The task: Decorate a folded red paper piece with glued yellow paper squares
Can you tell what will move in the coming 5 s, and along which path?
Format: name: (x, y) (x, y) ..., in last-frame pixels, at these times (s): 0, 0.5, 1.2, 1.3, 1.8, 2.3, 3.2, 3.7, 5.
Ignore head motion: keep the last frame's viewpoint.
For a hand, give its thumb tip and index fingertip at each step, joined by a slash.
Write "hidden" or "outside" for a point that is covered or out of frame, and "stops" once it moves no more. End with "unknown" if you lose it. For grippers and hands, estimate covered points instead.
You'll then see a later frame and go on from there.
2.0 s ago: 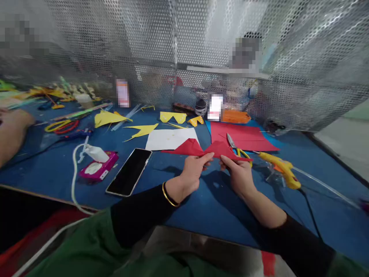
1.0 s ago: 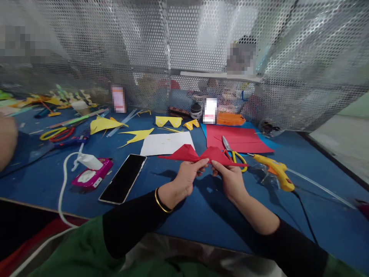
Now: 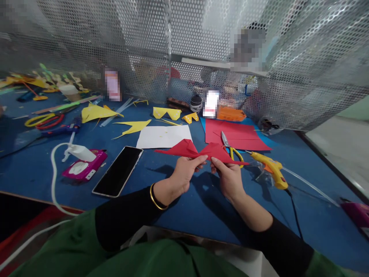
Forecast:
red folded paper sunglasses: (199, 152) (200, 152) (200, 152) (200, 152) (201, 151) (201, 151) (217, 152) (221, 149) (190, 138)
left hand: (210, 155)/(206, 161) (210, 156)/(207, 161) (210, 157)/(208, 160) (210, 157)/(208, 160) (207, 153)/(203, 160) (208, 154)/(204, 158) (202, 148)/(198, 155) (195, 143)/(191, 149) (194, 142)/(195, 146)
right hand: (211, 157)/(213, 162) (211, 157)/(211, 163) (212, 157)/(213, 163) (212, 158)/(213, 163) (214, 156)/(214, 162) (218, 153)/(215, 161) (222, 152)/(223, 160) (227, 149)/(227, 157) (233, 149)/(231, 151)

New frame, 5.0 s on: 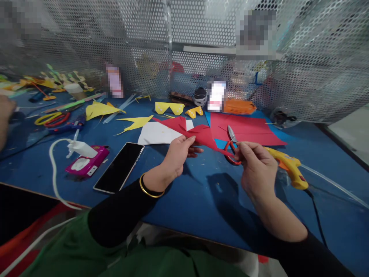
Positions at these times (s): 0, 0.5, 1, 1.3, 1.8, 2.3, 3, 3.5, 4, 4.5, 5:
red folded paper sunglasses: (192, 132) (210, 162) (207, 170) (206, 172) (206, 168) (206, 168) (206, 167) (209, 168) stops
left hand: (197, 136)/(197, 141) (213, 166)/(207, 173) (196, 180)/(206, 181) (204, 196)/(206, 195) (205, 190)/(204, 194) (204, 188)/(200, 192) (205, 190)/(203, 190) (207, 188)/(202, 190) (207, 186)/(201, 187) (206, 185)/(201, 187) (207, 183)/(202, 185)
right hand: (241, 143)/(238, 146) (225, 184)/(216, 178) (212, 193)/(209, 193) (212, 194)/(210, 196) (211, 191)/(209, 192) (211, 187)/(213, 192) (214, 189)/(213, 191) (214, 188)/(212, 191) (212, 187)/(216, 193) (212, 186)/(217, 194) (213, 187)/(218, 194)

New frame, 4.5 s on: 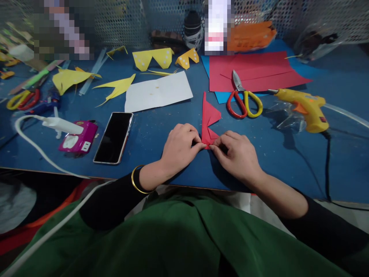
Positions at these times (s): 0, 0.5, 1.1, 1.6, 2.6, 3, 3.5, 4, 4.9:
left hand: (204, 144)/(198, 147) (205, 142)/(199, 145) (205, 143)/(202, 141) (208, 147)/(203, 143) (202, 144)/(202, 144) (205, 146)/(203, 144) (214, 165)/(211, 151) (216, 174)/(211, 149) (217, 178)/(209, 143)
right hand: (211, 145)/(216, 151) (211, 145)/(217, 151) (216, 146)/(216, 141) (216, 147)/(217, 144) (216, 163)/(209, 150) (219, 164)/(209, 151) stops

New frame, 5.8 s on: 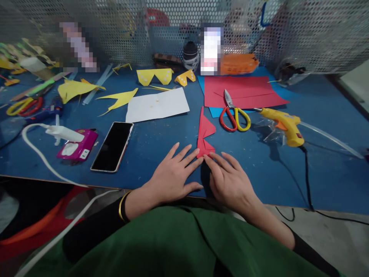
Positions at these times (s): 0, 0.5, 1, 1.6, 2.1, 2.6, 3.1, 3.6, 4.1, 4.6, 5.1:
red folded paper sunglasses: (204, 136) (203, 137) (204, 137) (188, 131) (198, 137) (204, 150) stops
left hand: (204, 188)/(204, 158) (205, 182)/(200, 157) (202, 160)/(198, 146) (169, 143)/(168, 141) (163, 129)/(168, 121) (195, 170)/(201, 169) (201, 177)/(201, 172) (200, 170)/(199, 172) (199, 167)/(199, 170) (201, 177)/(205, 173) (205, 189)/(205, 172)
right hand: (213, 173)/(204, 160) (214, 172)/(205, 161) (215, 173)/(206, 159) (229, 150)/(226, 145) (221, 138)/(214, 130) (211, 168)/(205, 165) (212, 177)/(206, 174) (210, 171)/(209, 173) (208, 167)/(210, 171) (208, 166)/(211, 171) (214, 172)/(215, 163)

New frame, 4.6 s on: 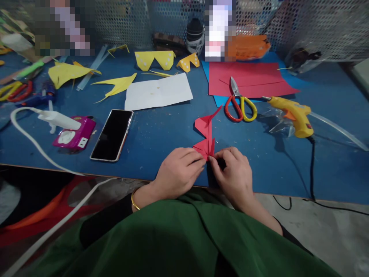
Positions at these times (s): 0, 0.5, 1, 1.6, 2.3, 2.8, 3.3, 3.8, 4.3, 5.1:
red folded paper sunglasses: (206, 137) (207, 138) (207, 138) (207, 138) (207, 137) (206, 138) (206, 138) (205, 134) (217, 105) (211, 120)
left hand: (204, 167)/(208, 163) (207, 178)/(208, 162) (206, 178)/(210, 161) (206, 178)/(209, 161) (206, 178)/(211, 161) (207, 177)/(209, 160) (202, 176)/(203, 163) (188, 114)/(193, 97) (217, 56)/(214, 76) (225, 111)/(218, 117)
right hand: (211, 156)/(214, 161) (217, 162)/(219, 153) (213, 173)/(212, 153) (217, 162)/(217, 150) (213, 152)/(215, 148) (216, 171)/(210, 157) (216, 171)/(208, 160) (214, 158)/(206, 156) (243, 79)/(244, 91) (232, 94)/(231, 107)

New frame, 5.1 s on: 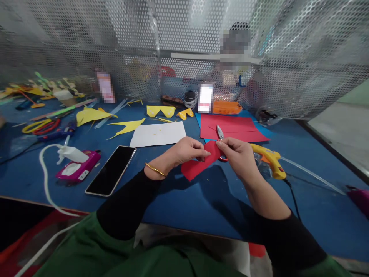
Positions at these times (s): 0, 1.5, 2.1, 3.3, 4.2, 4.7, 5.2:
red folded paper sunglasses: (202, 161) (209, 150) (205, 148) (197, 154) (200, 129) (200, 125) (200, 125)
left hand: (212, 154)/(207, 159) (205, 134)/(202, 138) (195, 127)/(199, 125) (187, 140)/(186, 148) (184, 131)/(188, 132) (186, 124)/(193, 123) (210, 145)/(205, 144)
right hand: (216, 142)/(218, 151) (230, 133)/(226, 137) (216, 151)/(217, 155) (217, 146)/(214, 146) (223, 151)/(224, 150) (225, 152)/(225, 150) (226, 152)/(226, 150)

